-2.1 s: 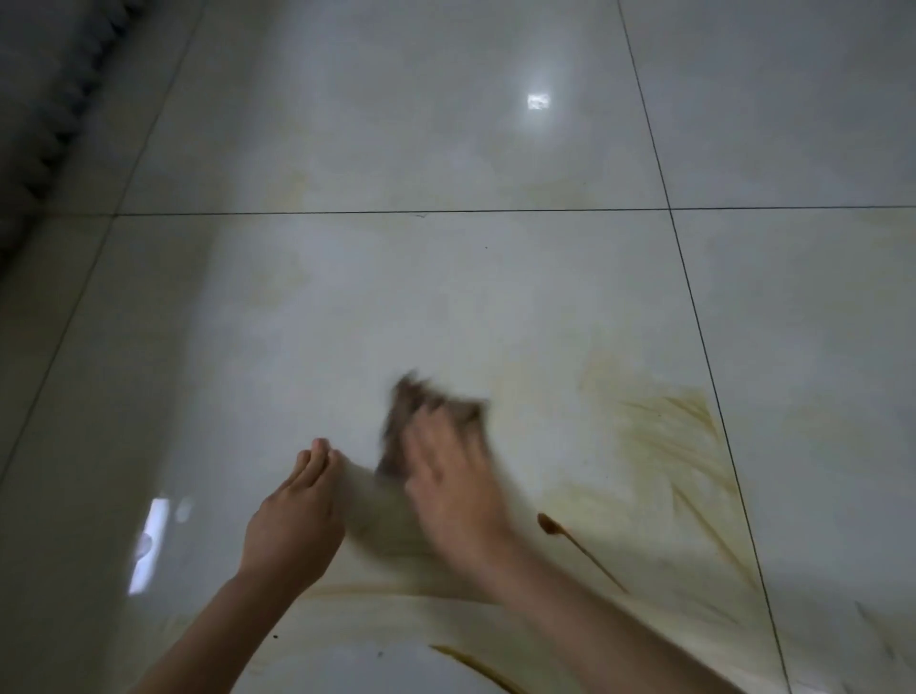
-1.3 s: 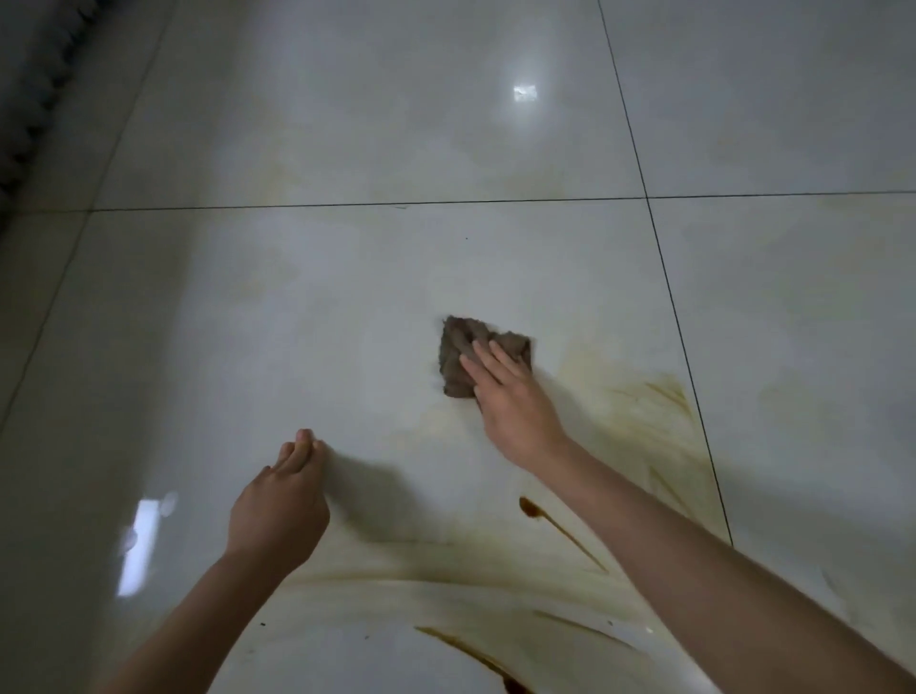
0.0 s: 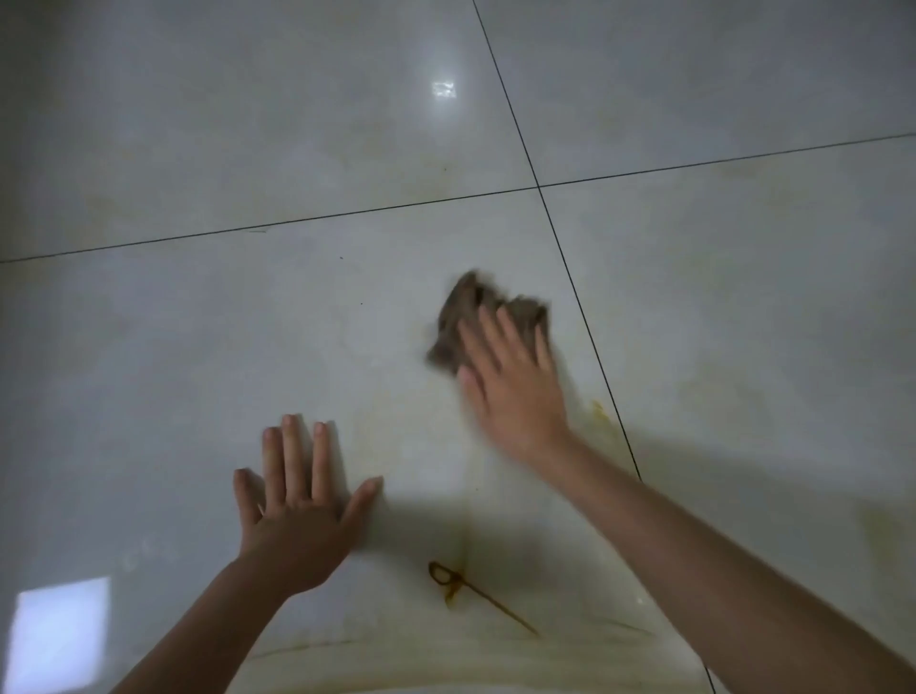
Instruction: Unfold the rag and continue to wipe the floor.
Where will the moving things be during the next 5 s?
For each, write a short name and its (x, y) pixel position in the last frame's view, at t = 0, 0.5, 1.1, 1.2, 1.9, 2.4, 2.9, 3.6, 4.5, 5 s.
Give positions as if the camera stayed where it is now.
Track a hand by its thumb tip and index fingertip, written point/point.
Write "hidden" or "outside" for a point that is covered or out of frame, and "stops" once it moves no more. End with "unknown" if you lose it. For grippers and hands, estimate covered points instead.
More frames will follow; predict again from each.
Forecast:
brown rag: (485, 326) (532, 313) (578, 320) (589, 368) (434, 319) (403, 214) (372, 222) (337, 273) (268, 336) (328, 262)
left hand: (372, 480)/(314, 420) (373, 474)/(316, 416) (373, 481)/(318, 420) (378, 474)/(319, 418) (244, 449)/(195, 400) (239, 453)/(192, 409) (227, 446)/(186, 410) (230, 447)/(188, 411) (210, 447)/(179, 405) (163, 481)/(147, 429)
right hand: (463, 366)/(464, 324) (519, 349)/(520, 308) (557, 351)/(566, 309) (567, 400)/(574, 358) (390, 352)/(420, 309) (383, 233)/(390, 198) (373, 249)/(359, 219) (359, 290)/(341, 278) (257, 374)/(255, 336) (290, 281)/(310, 241)

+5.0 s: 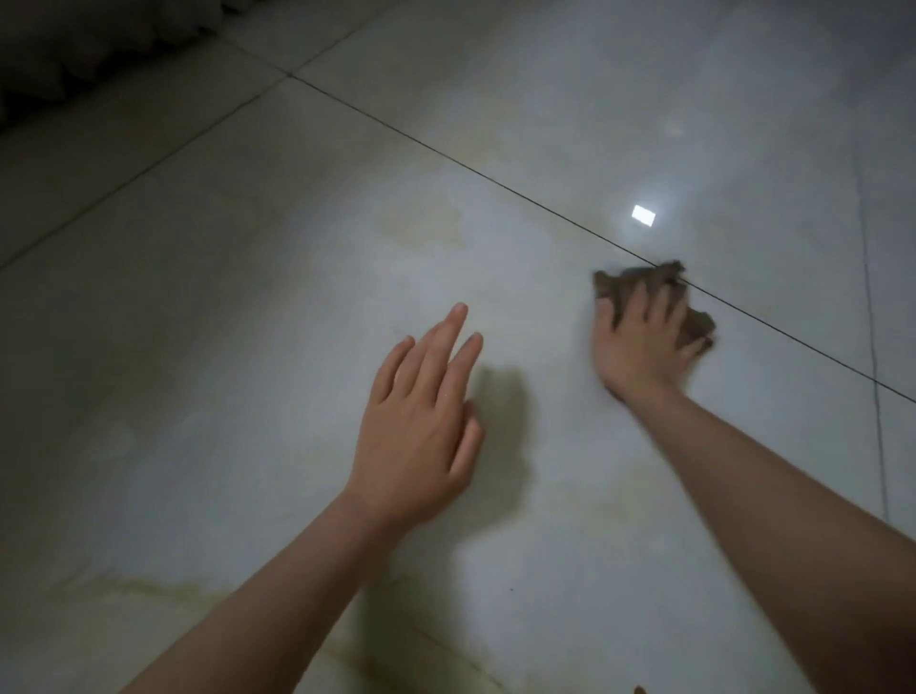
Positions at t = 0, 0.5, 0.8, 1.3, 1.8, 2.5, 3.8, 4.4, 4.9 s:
brown rag: (653, 309) (301, 450) (467, 299) (79, 421) (34, 295) outside outside outside outside
left hand: (467, 402)/(466, 343) (105, 505)/(90, 425) outside outside outside outside outside outside outside
right hand: (610, 302)/(642, 280) (342, 476)/(286, 456) (426, 312)/(456, 279) (110, 456)/(74, 436) (10, 336)/(2, 294) outside outside outside outside

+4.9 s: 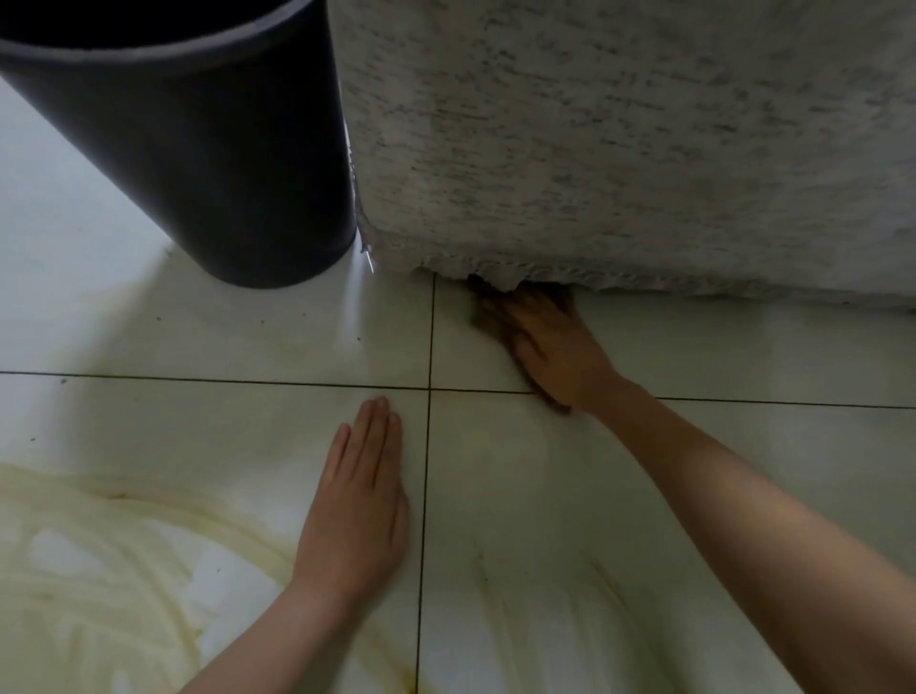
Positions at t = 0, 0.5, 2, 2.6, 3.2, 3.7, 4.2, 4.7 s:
brown rag: (518, 308) (433, 375) (565, 503) (632, 530) (667, 649) outside (805, 684) outside
left hand: (395, 481)/(389, 419) (397, 481)/(389, 422) (396, 487)/(392, 416) (471, 503)/(471, 426) (570, 581)/(552, 530) (544, 564)/(550, 532) (582, 558)/(570, 521) outside/(890, 647)
right hand: (514, 328)/(499, 297) (418, 412)/(411, 371) (574, 552)/(548, 500) (666, 609)/(628, 549) outside/(664, 679) outside outside/(789, 679) outside

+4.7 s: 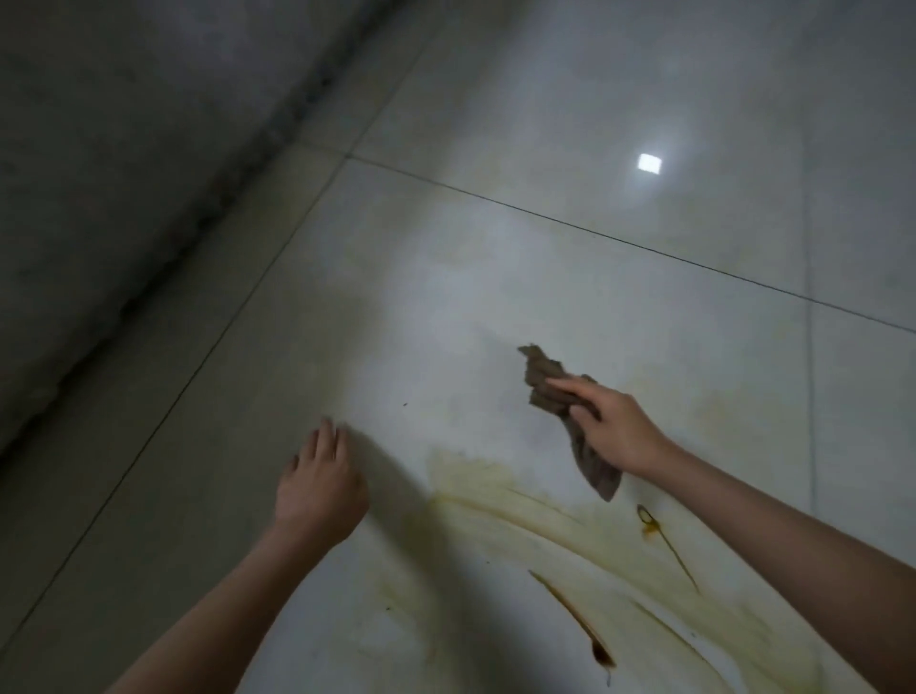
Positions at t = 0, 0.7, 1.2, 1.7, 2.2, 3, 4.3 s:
brown rag: (570, 412) (464, 355) (427, 376) (239, 475) (458, 376) (696, 550) (629, 529)
left hand: (358, 462)/(341, 414) (335, 477)/(345, 423) (215, 541)/(198, 486) (164, 546)/(165, 491) (212, 550)/(224, 495) (474, 487)/(492, 436) (527, 507)/(539, 458)
right hand: (572, 406)/(546, 378) (450, 379)/(449, 343) (419, 378)/(400, 352) (264, 493)/(228, 492) (469, 397)/(439, 368) (698, 551)/(671, 499) (614, 553)/(604, 512)

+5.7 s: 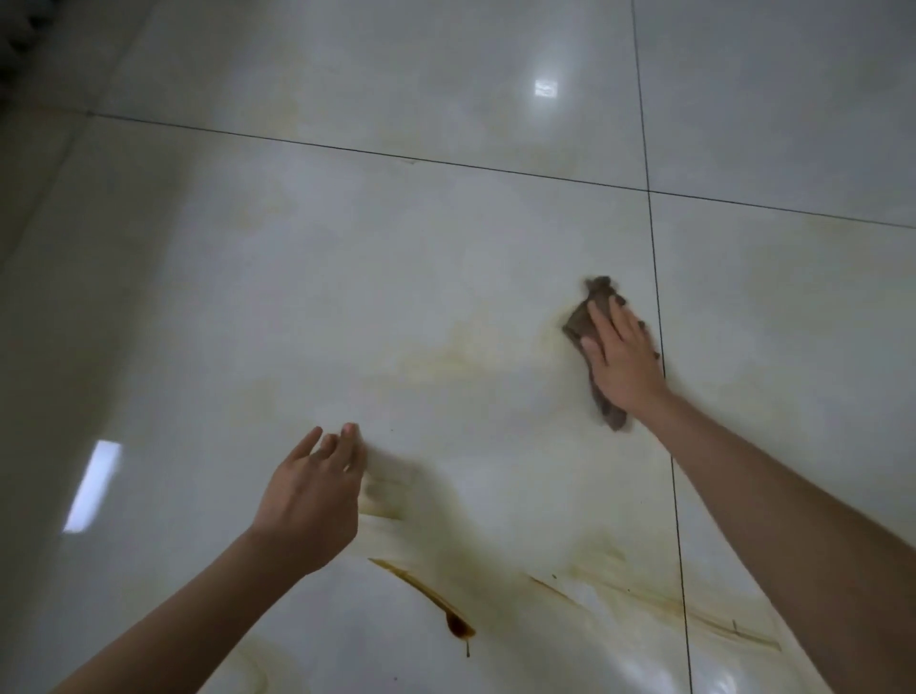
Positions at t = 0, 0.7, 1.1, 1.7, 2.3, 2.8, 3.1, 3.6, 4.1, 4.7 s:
brown rag: (605, 343) (582, 343) (441, 479) (486, 319) (539, 239) (478, 206) (445, 192) (264, 300) (184, 436) (513, 308)
left hand: (350, 473)/(373, 417) (305, 533)/(334, 472) (339, 482)/(368, 438) (292, 391)/(258, 336) (318, 366)/(257, 333) (320, 362)/(257, 333) (320, 370)/(260, 331) (135, 428)/(96, 377) (73, 494)/(34, 448) (297, 366)/(282, 314)
right hand: (589, 335)/(598, 300) (565, 342)/(559, 312) (458, 510)/(414, 479) (465, 316)/(481, 277) (518, 229)/(531, 198) (466, 211)/(452, 188) (423, 189)/(425, 157) (258, 305)/(228, 313) (207, 451)/(160, 454) (505, 290)/(484, 267)

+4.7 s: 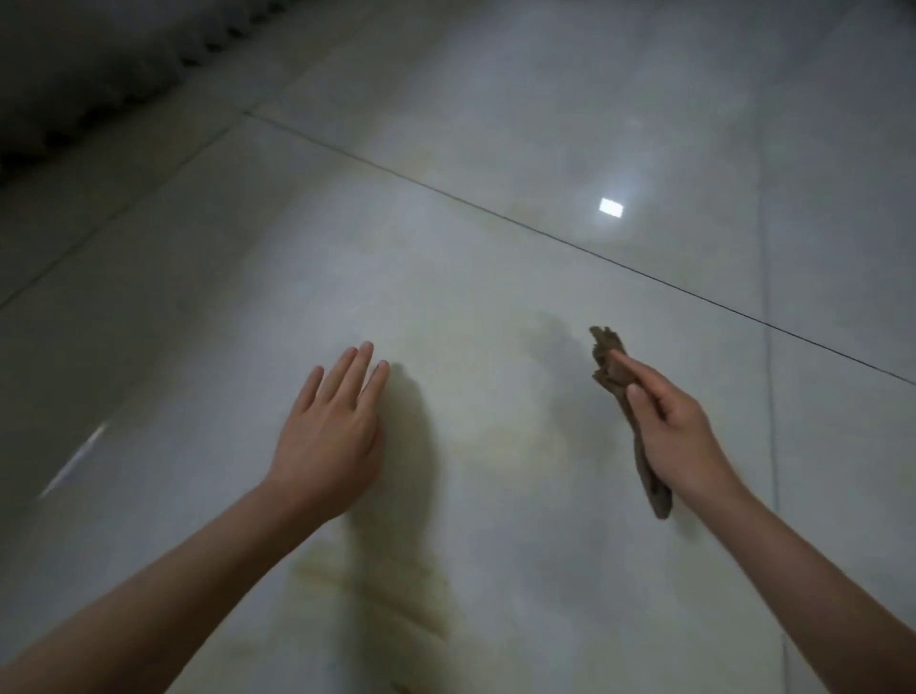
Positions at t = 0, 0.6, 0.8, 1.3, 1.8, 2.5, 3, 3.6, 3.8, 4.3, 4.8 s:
brown rag: (631, 411) (761, 345) (666, 300) (739, 297) (568, 361) (567, 367) (256, 509) (399, 470) (224, 578) outside outside
left hand: (379, 406)/(381, 344) (509, 364)/(498, 324) (503, 364)/(494, 325) (501, 362)/(495, 323) (499, 359)/(481, 318) (429, 390)/(436, 361) (178, 517)/(184, 472) (87, 602)/(108, 535) (107, 607)/(131, 546) (452, 552)/(495, 566) (500, 626)/(504, 587)
right hand: (627, 389)/(608, 357) (746, 326)/(760, 305) (654, 284)/(670, 253) (740, 283)/(738, 252) (575, 371)/(547, 347) (558, 362)/(537, 335) (246, 551)/(204, 509) (395, 502)/(377, 456) (235, 603)/(179, 567) (489, 615)/(439, 587) outside

